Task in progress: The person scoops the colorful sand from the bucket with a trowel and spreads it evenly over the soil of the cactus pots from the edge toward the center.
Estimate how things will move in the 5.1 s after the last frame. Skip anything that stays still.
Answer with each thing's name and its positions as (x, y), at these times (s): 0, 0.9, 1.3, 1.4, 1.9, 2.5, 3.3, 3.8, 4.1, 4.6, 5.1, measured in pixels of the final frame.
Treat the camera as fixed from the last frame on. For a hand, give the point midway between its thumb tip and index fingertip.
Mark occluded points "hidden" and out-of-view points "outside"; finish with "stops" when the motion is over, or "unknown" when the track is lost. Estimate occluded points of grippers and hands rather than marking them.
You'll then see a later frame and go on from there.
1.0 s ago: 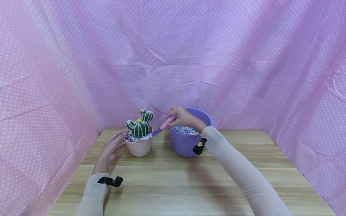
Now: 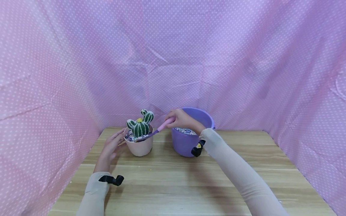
purple trowel with pink handle: (156, 131) (159, 130) (158, 130) (158, 130) (157, 132) (159, 130) (162, 127) (191, 112) (206, 114) (203, 118) (199, 121)
left hand: (122, 131) (122, 132) (122, 133) (122, 133) (122, 132) (121, 132) (121, 132) (123, 113) (158, 114) (170, 122) (169, 122)
right hand: (164, 125) (165, 124) (165, 125) (165, 125) (164, 125) (165, 125) (169, 121) (200, 109) (213, 108) (205, 114) (202, 118)

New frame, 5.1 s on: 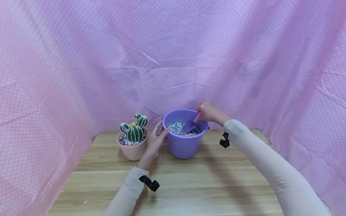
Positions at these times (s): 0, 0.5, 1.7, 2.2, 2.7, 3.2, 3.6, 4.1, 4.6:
purple trowel with pink handle: (194, 122) (193, 125) (192, 127) (192, 127) (193, 124) (195, 123) (195, 120) (194, 118) (183, 118)
left hand: (163, 125) (164, 126) (164, 126) (165, 126) (165, 126) (164, 126) (165, 126) (165, 129) (142, 131)
right hand: (196, 119) (196, 123) (198, 124) (199, 124) (201, 122) (203, 122) (204, 119) (202, 117) (191, 116)

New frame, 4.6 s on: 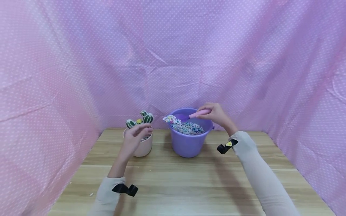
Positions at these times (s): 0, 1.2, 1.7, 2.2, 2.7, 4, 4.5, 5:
purple trowel with pink handle: (188, 117) (161, 129) (161, 129) (161, 129) (162, 129) (160, 130) stops
left hand: (147, 128) (122, 133) stops
right hand: (196, 115) (169, 125) (169, 124) (168, 125) stops

